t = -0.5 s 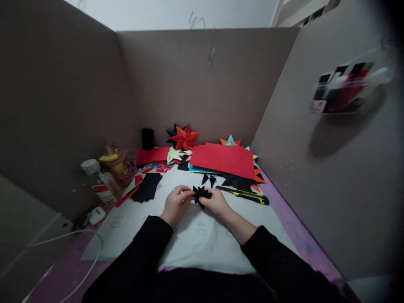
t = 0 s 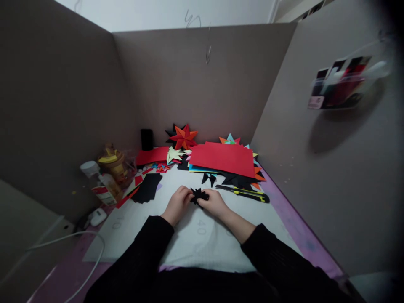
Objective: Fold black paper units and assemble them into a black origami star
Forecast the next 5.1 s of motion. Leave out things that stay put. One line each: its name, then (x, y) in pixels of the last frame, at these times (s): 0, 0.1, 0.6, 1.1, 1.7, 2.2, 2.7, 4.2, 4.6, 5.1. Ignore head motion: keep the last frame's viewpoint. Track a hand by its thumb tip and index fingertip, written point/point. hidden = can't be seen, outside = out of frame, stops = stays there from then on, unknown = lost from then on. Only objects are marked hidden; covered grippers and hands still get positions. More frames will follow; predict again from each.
left hand: (191, 194)/(194, 196) (191, 194)/(194, 196) (190, 195)/(193, 196) (190, 193)/(191, 194) (189, 191)/(190, 196) (193, 194)/(191, 196) (192, 191)/(190, 195) (194, 195)/(191, 195) (196, 197)/(188, 193) (195, 203)/(191, 194)
right hand: (199, 199)/(198, 199) (199, 199)/(198, 199) (197, 199)/(196, 197) (199, 194)/(197, 195) (198, 196)/(198, 198) (197, 196)/(197, 198) (197, 198)/(197, 193) (199, 197)/(196, 185) (196, 199)/(198, 197) (195, 201)/(196, 201)

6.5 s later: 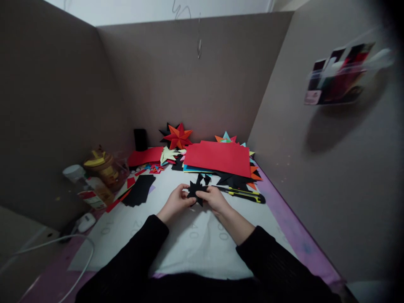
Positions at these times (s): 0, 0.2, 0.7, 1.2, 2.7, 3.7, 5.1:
folded black paper unit: (200, 178) (200, 178) (200, 178) (200, 178) (179, 192) stops
left hand: (199, 200)/(191, 189) (197, 197)/(189, 190) (197, 196)/(189, 189) (195, 196)/(187, 192) (176, 191)/(175, 185) (176, 192)/(175, 183) (177, 197)/(178, 193)

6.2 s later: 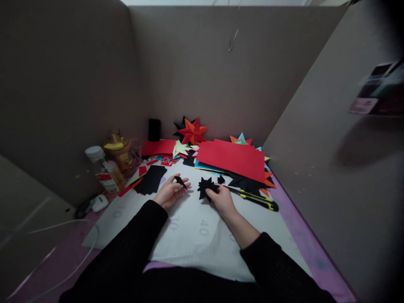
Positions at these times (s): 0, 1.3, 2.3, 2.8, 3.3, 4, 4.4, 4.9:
folded black paper unit: (181, 182) (191, 186) (191, 186) (189, 184) (190, 181) stops
left hand: (183, 188)/(180, 175) (190, 184)/(193, 183) (191, 183)/(188, 189) (189, 185)/(190, 181) (188, 187)/(191, 180) (188, 184)/(183, 169) (187, 185)/(186, 173) (185, 178)/(186, 180)

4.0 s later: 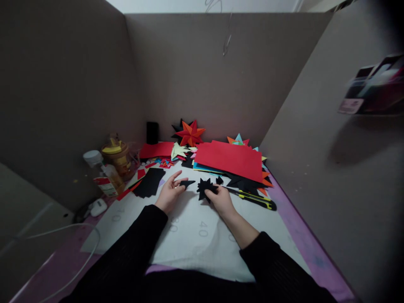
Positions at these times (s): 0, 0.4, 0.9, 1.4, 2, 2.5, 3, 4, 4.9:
black origami star: (205, 189) (206, 189) (205, 189) (205, 189) (205, 189) (205, 189) (205, 189) (246, 173) (205, 185)
folded black paper unit: (219, 181) (219, 181) (219, 181) (219, 181) (219, 181) (219, 181) (219, 181) (220, 180) (191, 186)
left hand: (186, 186)/(181, 171) (186, 187)/(185, 175) (184, 180)/(185, 182) (184, 183)/(183, 181) (188, 190)/(188, 180) (188, 188)/(190, 181) (182, 183)/(184, 178) (218, 178)/(215, 179) (192, 183)/(190, 183)
right hand: (206, 190)/(206, 190) (206, 190)/(205, 189) (206, 190)/(206, 190) (206, 190)/(206, 191) (206, 191)/(206, 191) (206, 190)/(205, 190) (204, 190)/(205, 189) (246, 171)/(250, 176) (206, 187)/(206, 188)

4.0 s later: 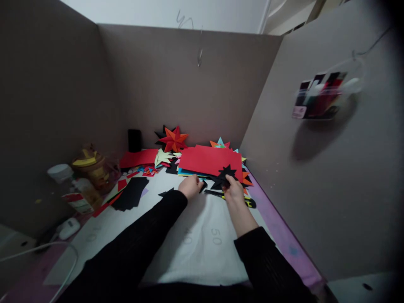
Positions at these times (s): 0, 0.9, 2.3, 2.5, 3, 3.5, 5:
black origami star: (226, 176) (188, 192) (191, 193) (189, 194) stops
folded black paper unit: (203, 185) (173, 194) (178, 202) (177, 198) (175, 196) (175, 196) (178, 200)
left hand: (201, 183)/(198, 184) (174, 191)/(173, 191) (176, 198)/(173, 197) (176, 199)/(172, 195) (172, 195)/(174, 190) (171, 195)/(174, 191) (175, 198)/(173, 191)
right hand: (226, 174)/(230, 178) (189, 193)/(189, 194) (191, 195)/(193, 195) (190, 196)/(192, 197) (190, 197)/(191, 198) (190, 196)/(192, 197) (190, 198)/(193, 202)

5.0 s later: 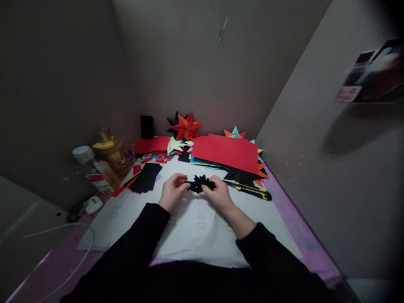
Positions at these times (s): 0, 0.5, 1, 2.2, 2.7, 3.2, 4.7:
left hand: (190, 184)/(187, 178) (191, 186)/(189, 183) (192, 187)/(189, 184) (196, 186)/(191, 184) (194, 184)/(188, 183) (193, 186)/(192, 182) (193, 186)/(191, 187)
right hand: (205, 185)/(207, 189) (206, 184)/(208, 187) (203, 187)/(205, 188) (197, 190)/(196, 190) (196, 190)/(195, 189) (200, 187)/(198, 186) (200, 185)/(199, 185)

